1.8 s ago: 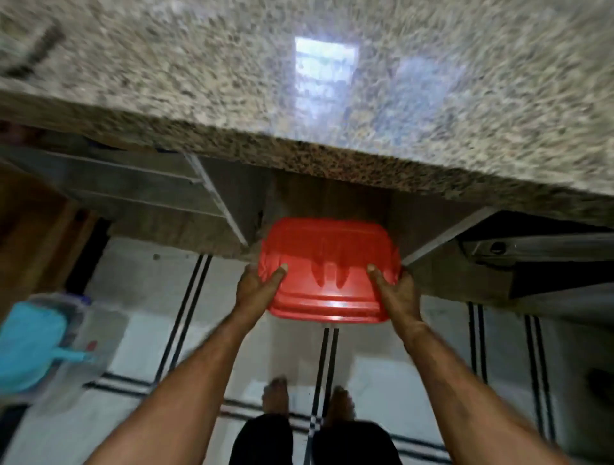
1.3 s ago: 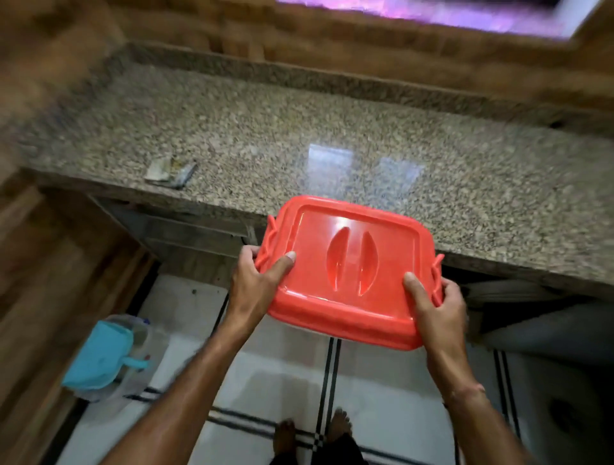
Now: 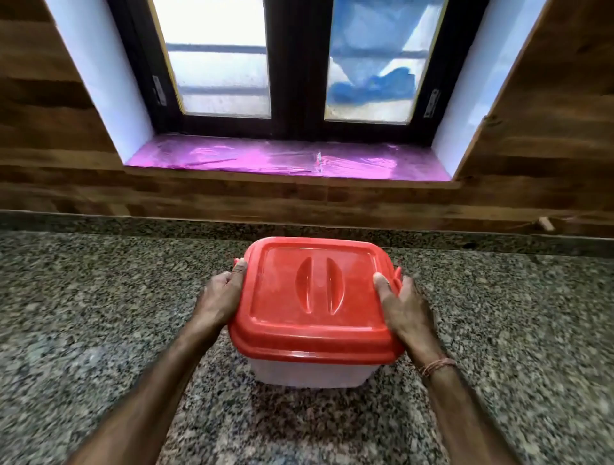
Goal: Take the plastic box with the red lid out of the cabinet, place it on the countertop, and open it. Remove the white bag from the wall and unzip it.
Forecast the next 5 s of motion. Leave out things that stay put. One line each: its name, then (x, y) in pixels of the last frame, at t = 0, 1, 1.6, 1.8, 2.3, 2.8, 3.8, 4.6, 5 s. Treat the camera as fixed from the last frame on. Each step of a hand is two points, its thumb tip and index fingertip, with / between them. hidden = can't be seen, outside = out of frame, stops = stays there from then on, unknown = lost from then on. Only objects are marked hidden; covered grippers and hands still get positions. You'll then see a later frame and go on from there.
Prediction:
translucent plastic box: (313, 357) (309, 330) stops
red plastic lid: (318, 295) (311, 292) (305, 275) (348, 270) (571, 301) (474, 349) (470, 353) hidden hidden
left hand: (241, 256)/(244, 292) (262, 261)/(248, 258) (257, 249)/(225, 228) (290, 229)/(259, 213) (427, 291)/(392, 281) (415, 288)/(385, 291) (421, 283)/(388, 289) (172, 205)/(142, 182) outside
right hand: (377, 269)/(390, 281) (410, 271)/(400, 279) (372, 269)/(413, 250) (419, 272)/(445, 250) (600, 315)/(612, 299) (506, 348)/(517, 334) (487, 338)/(503, 323) (234, 164)/(242, 153) outside

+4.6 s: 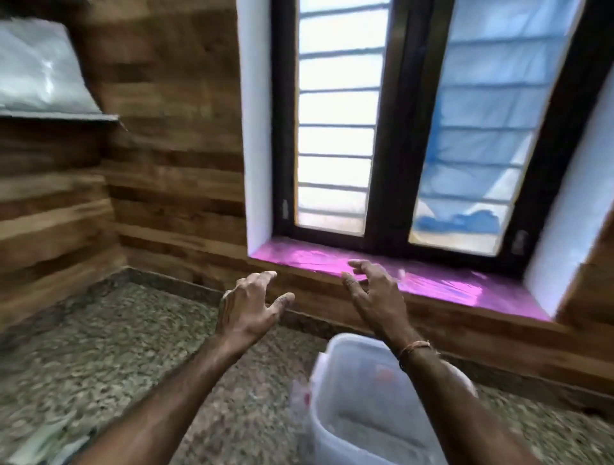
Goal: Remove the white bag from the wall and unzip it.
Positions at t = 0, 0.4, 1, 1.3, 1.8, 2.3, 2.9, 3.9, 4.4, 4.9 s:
white zippered bag: (40, 69) (40, 69) (40, 69) (29, 83) (46, 90) (64, 65) (196, 248) (214, 419) (203, 422) (205, 424)
left hand: (294, 294)/(275, 274) (144, 188)/(128, 171) outside outside outside outside (114, 191)/(105, 195) (102, 390)/(86, 398) (101, 354)/(98, 354) (111, 414)/(95, 427)
right hand: (341, 273)/(346, 265) (187, 170)/(201, 169) (27, 61)/(44, 56) (16, 39)/(16, 15) (31, 39)/(37, 27) (60, 10)/(60, 4) (212, 203)/(219, 200) (199, 382)/(205, 374) (100, 404)/(118, 410) (107, 398)/(123, 408)

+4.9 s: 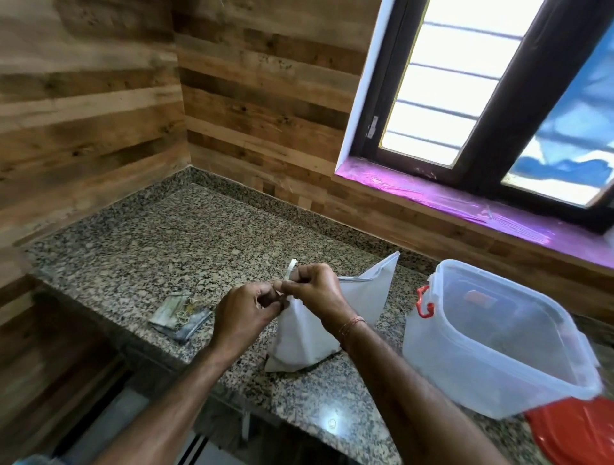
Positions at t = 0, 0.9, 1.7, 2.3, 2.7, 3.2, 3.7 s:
white zippered bag: (328, 316) (342, 317) (346, 313) (336, 320) (337, 321) (336, 327) (333, 329)
left hand: (289, 299)/(277, 307) (326, 306)/(310, 301) (312, 311)/(298, 308) (278, 325)/(274, 317) (283, 333)/(273, 327) (284, 356)/(274, 333) (284, 337)/(279, 348)
right hand: (276, 286)/(294, 295) (367, 262)/(381, 275) (396, 242)/(400, 260) (392, 251)/(392, 255) (377, 257)/(387, 259) (396, 273)/(392, 262) (379, 269)/(396, 281)

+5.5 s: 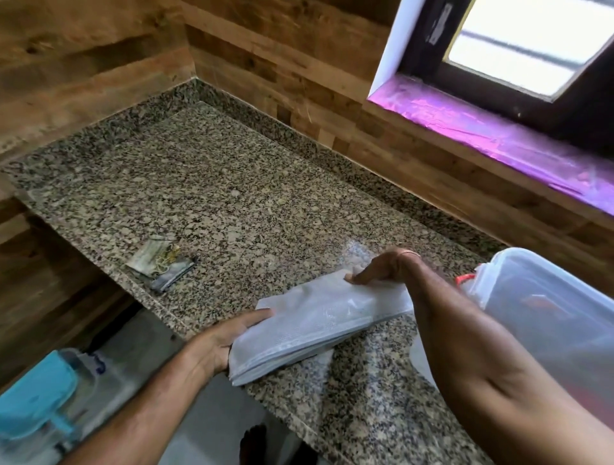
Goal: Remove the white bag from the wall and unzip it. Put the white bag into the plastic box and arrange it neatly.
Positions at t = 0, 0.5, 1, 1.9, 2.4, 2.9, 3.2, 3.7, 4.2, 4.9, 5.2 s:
white zippered bag: (315, 321) (312, 300) (494, 214) (607, 334) outside (608, 341) (605, 350) (602, 344) (606, 362) outside outside
left hand: (276, 317)/(281, 333) (277, 298)/(292, 295) (475, 177)/(479, 197) (597, 279)/(545, 279) (609, 278)/(559, 290) (559, 283)/(548, 303) (566, 293)/(559, 314) (555, 295)/(550, 283) (541, 306)/(539, 307) (552, 291)/(553, 282) (547, 288)/(556, 287)

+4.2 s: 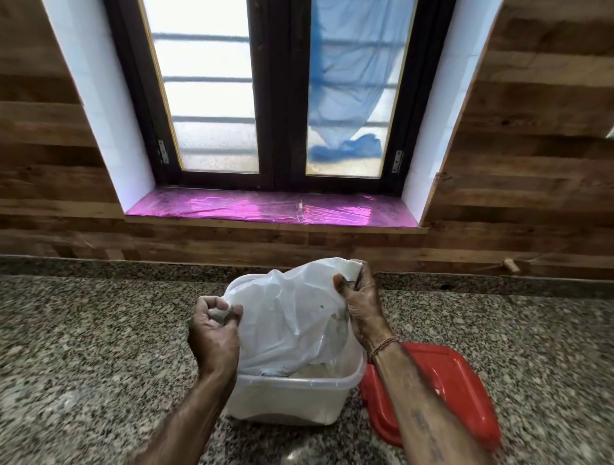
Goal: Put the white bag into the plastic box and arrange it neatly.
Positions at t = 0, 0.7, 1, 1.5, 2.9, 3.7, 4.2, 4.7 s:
left hand: (239, 305)/(227, 307) (224, 293)/(212, 287) (221, 292)/(214, 290) (227, 297)/(226, 293) (320, 239)/(316, 248) (330, 257)/(324, 265) (312, 247)/(313, 255) (373, 247)/(360, 248)
right hand: (332, 273)/(342, 265) (338, 271)/(351, 251) (349, 277)/(348, 260) (347, 285)/(353, 284) (352, 248)/(341, 250) (347, 259)/(351, 256) (334, 289)/(336, 288) (334, 287)/(337, 290)

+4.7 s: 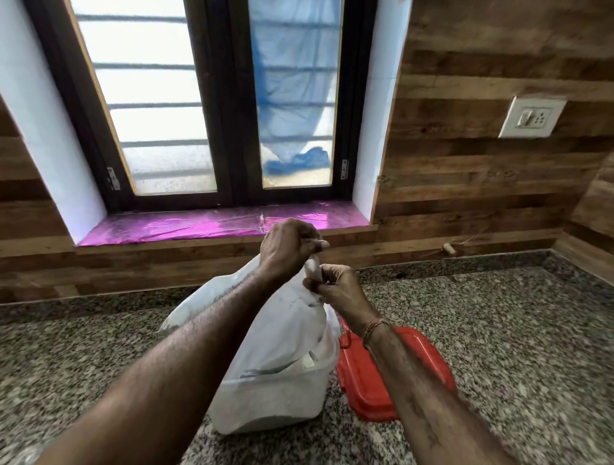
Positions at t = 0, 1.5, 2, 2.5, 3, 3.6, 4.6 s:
white zippered bag: (273, 321) (265, 322) (265, 317) (256, 327) (258, 310) (266, 305) (263, 319)
left hand: (330, 242)/(320, 245) (285, 251)/(279, 259) (271, 286)/(259, 281) (233, 290)/(227, 288) (213, 268)/(204, 250) (201, 259)/(187, 252) (214, 277)/(197, 273)
right hand: (302, 282)/(305, 285) (310, 263)/(305, 264) (322, 268)/(328, 268) (295, 271)/(301, 275) (283, 275)/(292, 281) (291, 268)/(301, 267) (278, 284)/(288, 286)

